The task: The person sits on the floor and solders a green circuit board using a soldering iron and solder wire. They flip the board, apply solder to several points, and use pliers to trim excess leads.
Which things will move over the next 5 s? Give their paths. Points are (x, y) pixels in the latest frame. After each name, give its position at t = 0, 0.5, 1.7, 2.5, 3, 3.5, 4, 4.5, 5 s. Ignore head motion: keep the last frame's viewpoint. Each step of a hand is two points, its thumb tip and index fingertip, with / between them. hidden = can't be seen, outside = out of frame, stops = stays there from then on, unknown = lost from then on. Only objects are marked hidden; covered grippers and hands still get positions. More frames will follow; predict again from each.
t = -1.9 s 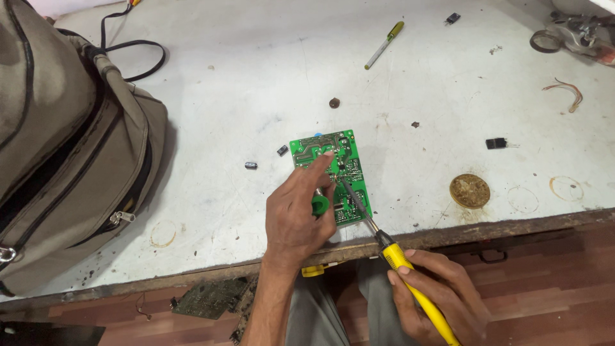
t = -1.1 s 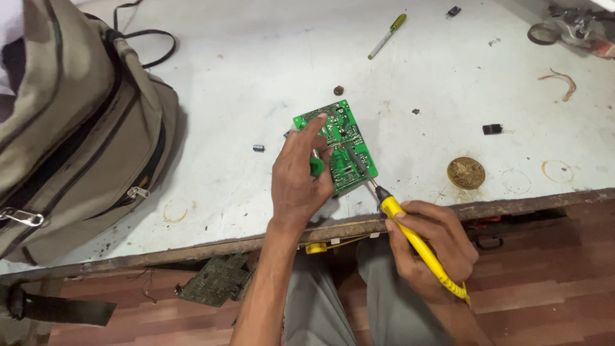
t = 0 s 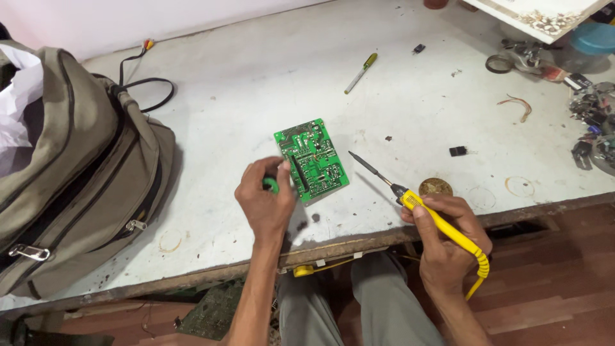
green circuit board: (311, 161) (299, 157) (287, 150) (304, 159) stops
yellow soldering iron: (414, 203) (416, 203) (415, 204) (408, 169) (379, 146) (365, 141) (369, 142) (362, 140) (352, 138)
green solder wire spool: (271, 185) (279, 203) hidden (263, 175) (268, 184) (272, 183) stops
left hand: (286, 166)/(283, 160) (291, 196)/(287, 185) (290, 203)/(260, 150) (277, 172)/(278, 170) (276, 178)/(280, 180) (278, 179)/(283, 174) (277, 179)/(281, 173) (290, 178)/(283, 161) (288, 178)/(281, 159)
right hand: (420, 207)/(424, 201) (420, 210)/(428, 204) (420, 212)/(427, 204) (421, 157)/(419, 162) (384, 131)/(387, 138) (365, 125)/(371, 129) (372, 124)/(377, 128) (363, 121)/(369, 127) (350, 118)/(358, 126)

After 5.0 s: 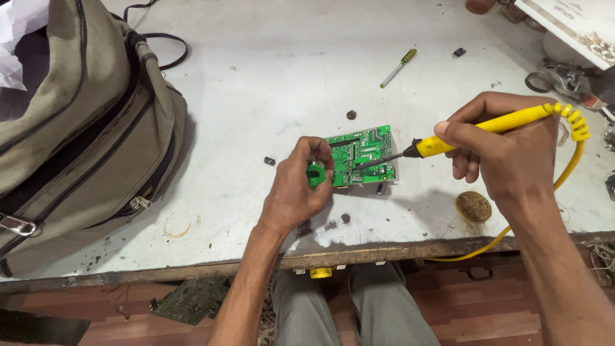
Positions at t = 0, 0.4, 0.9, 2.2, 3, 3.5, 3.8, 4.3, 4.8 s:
yellow soldering iron: (436, 145) (430, 142) (425, 141) (416, 141) (420, 139) (417, 144) (417, 144) (417, 145) (422, 143)
right hand: (441, 122)/(446, 132) (434, 119)/(438, 129) (429, 118)/(433, 128) (416, 118)/(422, 127) (422, 116)/(428, 125) (420, 128)/(423, 128) (419, 129)/(423, 128) (419, 130)/(423, 129) (423, 127)/(429, 126)

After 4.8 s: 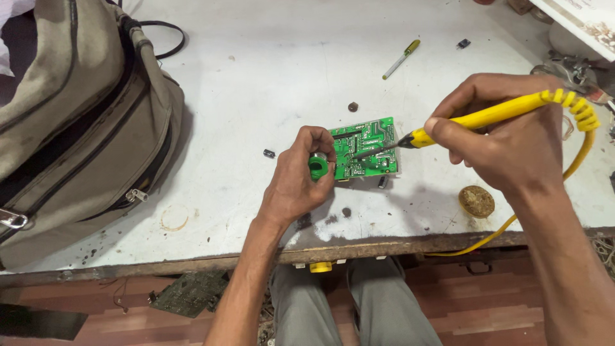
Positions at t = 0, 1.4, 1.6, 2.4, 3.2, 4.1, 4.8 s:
yellow soldering iron: (429, 136) outside outside outside outside stops
green solder wire spool: (318, 165) (263, 151) (264, 154) (264, 150) (258, 150) stops
wooden tool drawer: hidden hidden (513, 260) (513, 260) (513, 260) (499, 252) (509, 260)
left hand: (332, 167)/(328, 142) (265, 158)/(258, 131) (275, 156)/(259, 135) (280, 148)/(253, 137) (270, 154)/(242, 134) (271, 154)/(244, 137) (273, 158)/(243, 137)
right hand: (429, 119)/(435, 118) outside outside outside (593, 307)/(609, 296) (496, 262)/(506, 250) (506, 256)/(517, 252)

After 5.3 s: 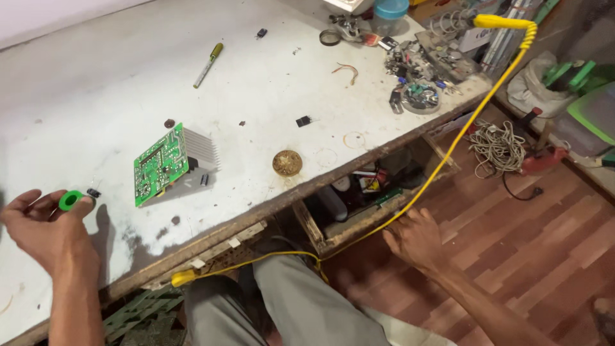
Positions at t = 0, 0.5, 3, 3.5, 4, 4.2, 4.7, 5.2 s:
wooden tool drawer: (373, 194) (380, 216) stops
black cutting pliers: hidden hidden hidden hidden (389, 213) (350, 200) (305, 212) (212, 208)
left hand: (87, 203)/(35, 197) (71, 199)/(44, 191) (78, 200)/(67, 195) (68, 198)/(25, 194) (219, 255)/(212, 240) (279, 264)/(269, 237) (294, 222)/(300, 209) (208, 230)/(199, 204)
right hand: (385, 232)/(390, 226) (370, 208)/(366, 201) (386, 235)/(365, 214) (392, 205)/(389, 197) (386, 209)/(374, 195) (379, 198)/(374, 185) (337, 232)/(336, 209) (232, 231)/(215, 200)

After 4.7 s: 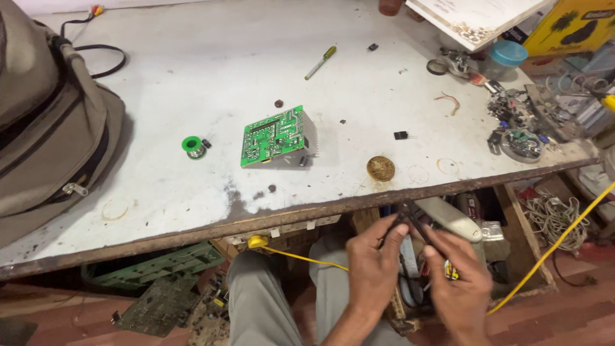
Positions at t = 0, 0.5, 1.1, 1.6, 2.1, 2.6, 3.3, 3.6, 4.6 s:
black cutting pliers: (407, 221) (338, 188) (295, 173) (311, 172) (291, 136) (286, 136) (283, 135) (283, 134) (276, 136)
left hand: (405, 225)/(409, 216) (336, 207)/(328, 181) (298, 161)/(295, 182) (300, 170)/(293, 165) (259, 161)/(255, 151) (260, 159)/(258, 152) stops
right hand: (429, 250)/(434, 228) (349, 215)/(336, 183) (301, 203)/(317, 153) (322, 189)/(315, 150) (304, 137)/(305, 123) (293, 125)/(296, 127) (292, 125)/(296, 124) (293, 123)/(299, 123) (292, 126)/(302, 110)

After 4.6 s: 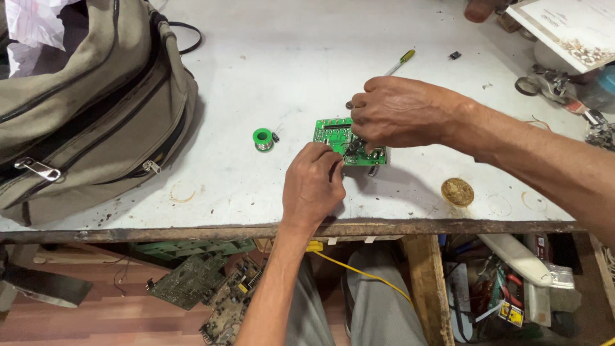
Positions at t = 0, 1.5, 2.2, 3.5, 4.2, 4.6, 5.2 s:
black cutting pliers: (356, 142) (355, 147) (375, 134) (363, 138) (361, 138) (361, 138) (366, 136)
left hand: (338, 164)/(339, 158) (341, 166)/(341, 161) (302, 169)/(304, 165) (346, 158)/(346, 151) (347, 156)/(344, 150) (345, 156)/(343, 150) (317, 157)/(325, 132)
right hand: (375, 134)/(390, 119) (362, 153)/(387, 122) (381, 141)/(404, 115) (374, 142)/(396, 120) (369, 149)/(396, 124) (366, 141)/(394, 121) (370, 144)/(394, 121)

